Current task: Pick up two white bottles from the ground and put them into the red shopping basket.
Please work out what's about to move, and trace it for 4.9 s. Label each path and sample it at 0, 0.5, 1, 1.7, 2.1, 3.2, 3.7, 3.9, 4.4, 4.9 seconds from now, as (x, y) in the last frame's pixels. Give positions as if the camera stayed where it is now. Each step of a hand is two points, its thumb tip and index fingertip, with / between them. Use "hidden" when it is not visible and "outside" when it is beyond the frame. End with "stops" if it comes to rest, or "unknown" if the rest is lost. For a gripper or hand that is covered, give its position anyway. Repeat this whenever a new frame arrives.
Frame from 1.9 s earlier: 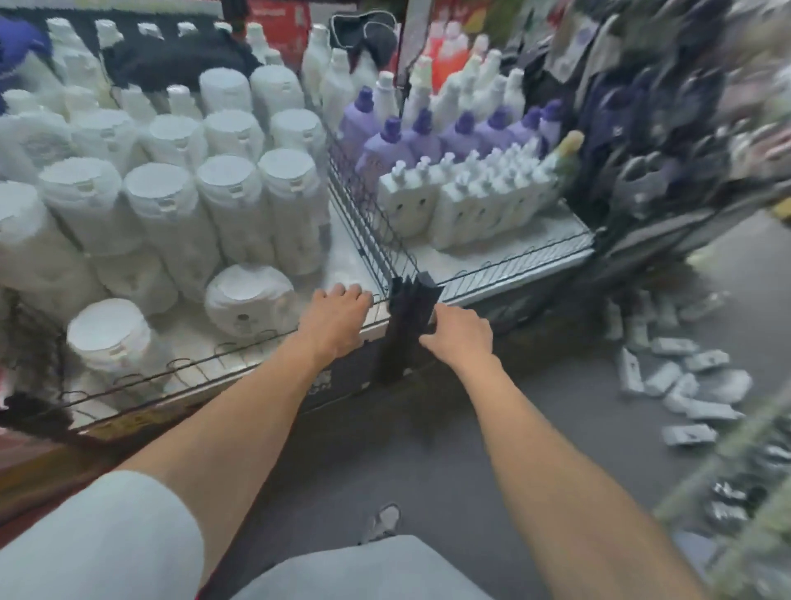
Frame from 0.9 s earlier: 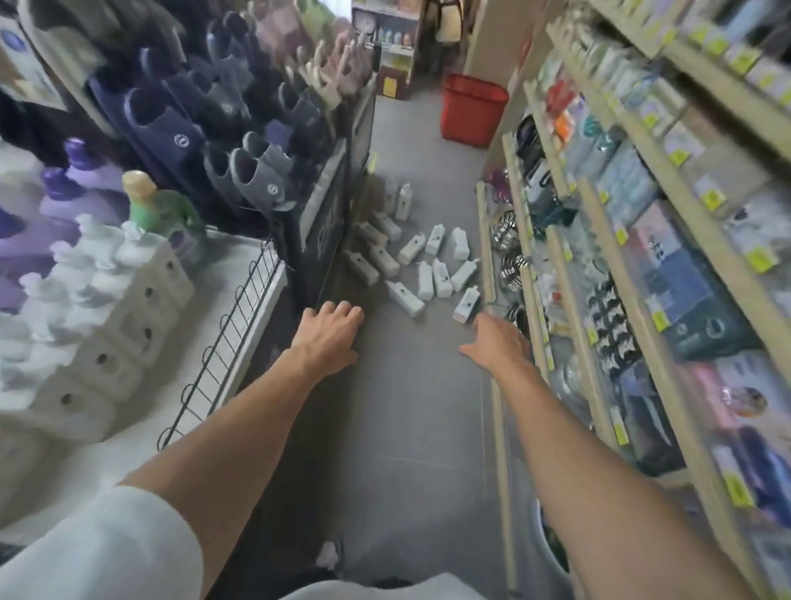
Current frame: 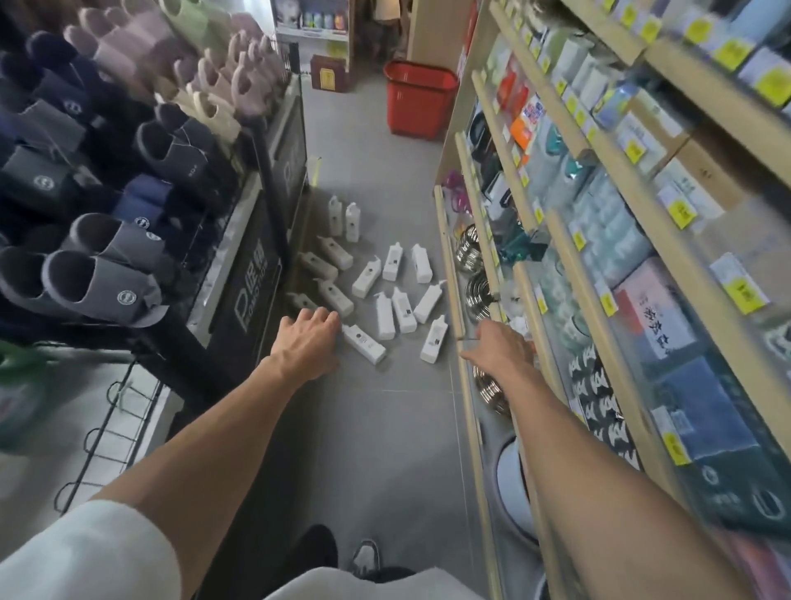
white pump bottle: (363, 344) (363, 344) (363, 344) (363, 344) (363, 344) (364, 341) (369, 292) (372, 261) (366, 203) (351, 202)
white pump bottle: (434, 339) (434, 339) (434, 339) (434, 339) (434, 339) (432, 341) (442, 307) (452, 278) (466, 227) (454, 214)
left hand: (337, 356)/(335, 322) (352, 256)/(349, 235) (375, 212)/(373, 196) (382, 265)/(364, 269) (377, 321)/(362, 328) (370, 335)/(357, 339) (380, 289)/(361, 289) (383, 260)/(363, 258) (378, 205)/(354, 199) (368, 200)/(335, 196)
right hand: (459, 350)/(477, 338) (452, 267)/(465, 260) (458, 223)/(467, 218) (443, 279)/(451, 276) (426, 325)/(438, 324) (425, 335)/(439, 334) (431, 304)/(450, 299) (440, 275)/(459, 269) (454, 223)/(478, 212) (441, 214)/(463, 199)

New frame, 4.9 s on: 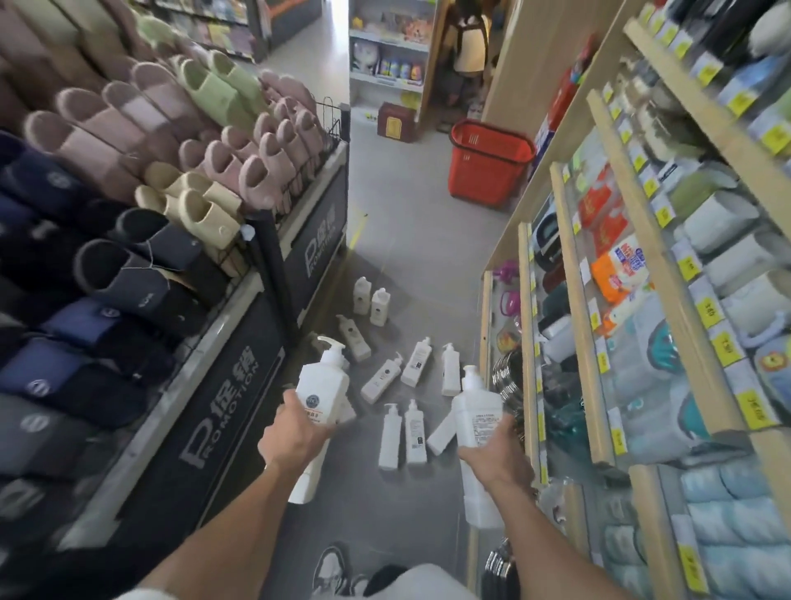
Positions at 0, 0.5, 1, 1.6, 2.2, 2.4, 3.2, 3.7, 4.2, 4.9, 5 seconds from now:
white pump bottle: (316, 423) (275, 466) outside outside hidden hidden hidden hidden hidden hidden hidden
white pump bottle: (480, 450) (443, 437) (370, 469) outside outside outside hidden hidden hidden hidden hidden
left hand: (343, 423)/(297, 403) (296, 464)/(248, 457) outside outside unknown
right hand: (457, 450)/(499, 426) (423, 446)/(450, 404) (358, 487)/(364, 435) outside outside outside unknown

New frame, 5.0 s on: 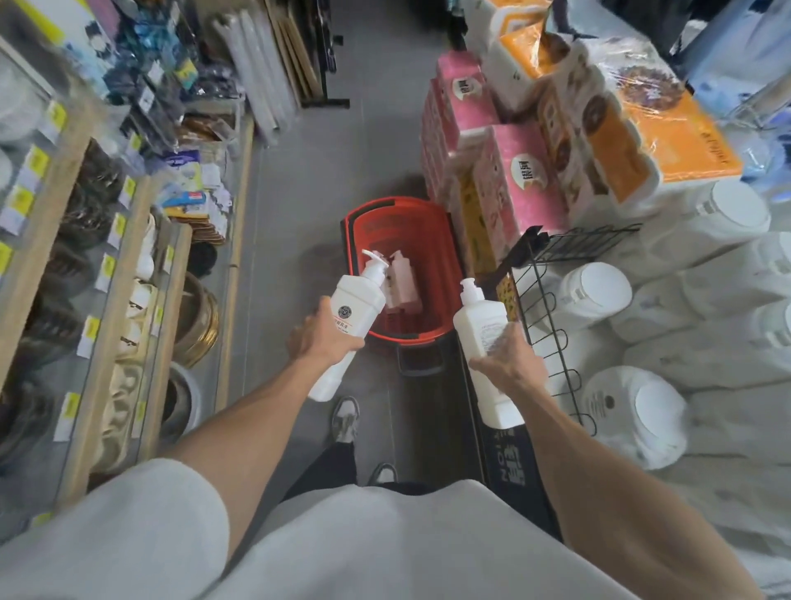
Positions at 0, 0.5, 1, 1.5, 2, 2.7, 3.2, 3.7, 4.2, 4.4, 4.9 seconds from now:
white pump bottle: (346, 329) (354, 293) (369, 279) (376, 271) (375, 281) (380, 300) stops
white pump bottle: (487, 356) (475, 317) (459, 294) (447, 281) (434, 287) (426, 295) (425, 303) (423, 302) (417, 297) stops
left hand: (362, 344)/(330, 316) (364, 275)/(342, 251) (394, 240)/(369, 222) (399, 229)/(376, 215) (392, 241)/(373, 231) (391, 260)/(377, 254) (395, 265)/(377, 261) (400, 264)/(379, 259) (395, 260)/(388, 250) (402, 245)/(400, 234) (422, 195)/(428, 180)
right hand: (472, 364)/(503, 340) (452, 293)/(485, 275) (450, 253)/(476, 235) (435, 239)/(456, 223) (418, 246)/(438, 234) (407, 258)/(424, 249) (408, 267)/(424, 256) (408, 267)/(425, 255) (413, 256)/(422, 246) (415, 247)/(420, 238) (451, 203)/(457, 193)

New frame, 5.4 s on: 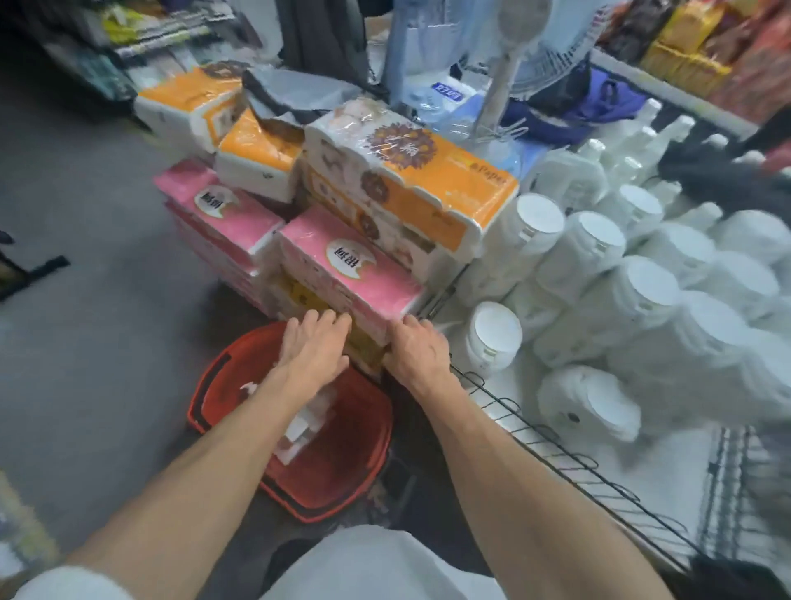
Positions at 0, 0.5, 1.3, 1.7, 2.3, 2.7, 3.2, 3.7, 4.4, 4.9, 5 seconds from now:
left hand: (350, 356)/(345, 328) (538, 464)/(553, 436) outside outside unknown
right hand: (391, 352)/(393, 332) (597, 510)/(607, 489) outside unknown

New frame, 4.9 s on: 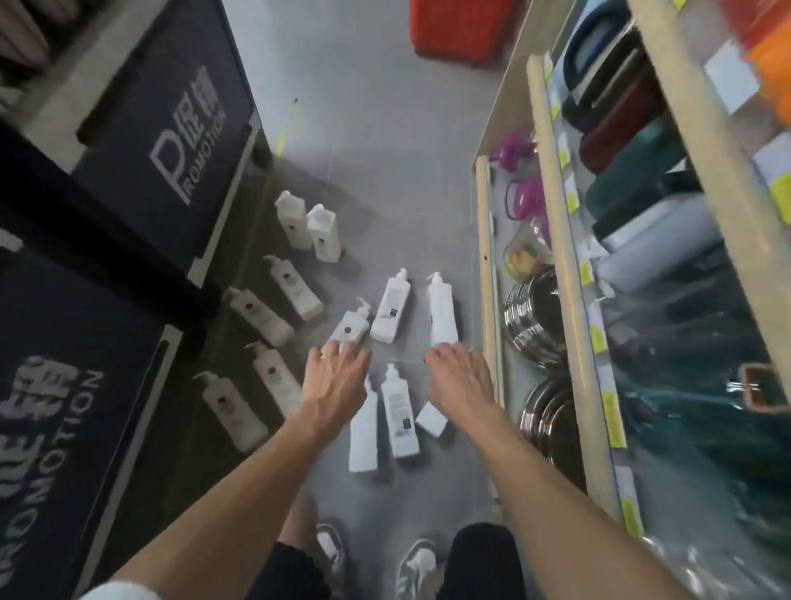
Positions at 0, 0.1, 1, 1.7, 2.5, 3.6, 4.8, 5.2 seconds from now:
white pump bottle: (363, 429) (363, 429) (364, 428) (355, 419) (305, 364) outside hidden hidden
white pump bottle: (399, 413) (399, 413) (397, 416) (399, 417) (423, 374) (249, 125) hidden hidden
left hand: (351, 380)/(361, 354) (357, 390)/(362, 369) (382, 425)/(352, 409) (370, 413)/(344, 404) (336, 362)/(278, 334) unknown
right hand: (439, 382)/(431, 362) (428, 385)/(424, 369) (385, 410)/(406, 392) (383, 416)/(409, 401) (394, 372)/(452, 339) (116, 147)/outside unknown

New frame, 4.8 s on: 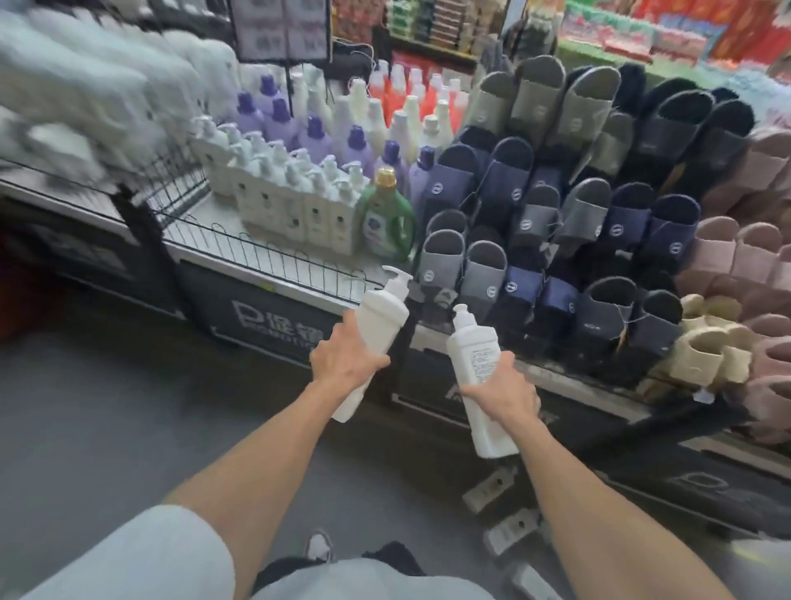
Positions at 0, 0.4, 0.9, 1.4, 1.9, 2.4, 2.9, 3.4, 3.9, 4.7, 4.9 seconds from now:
white pump bottle: (370, 346) (249, 334) (138, 313) (21, 332) outside outside outside outside outside outside outside
white pump bottle: (481, 384) (365, 331) (262, 277) (149, 261) (31, 236) outside outside outside outside outside outside
left hand: (387, 357)/(353, 323) (269, 337)/(226, 317) (164, 312)/(105, 312) (51, 324)/outside outside outside outside outside outside outside outside
right hand: (459, 388)/(498, 368) (348, 341)/(377, 314) (248, 293)/(264, 263) (141, 275)/(148, 243) (23, 250)/(34, 218) outside outside outside outside outside outside

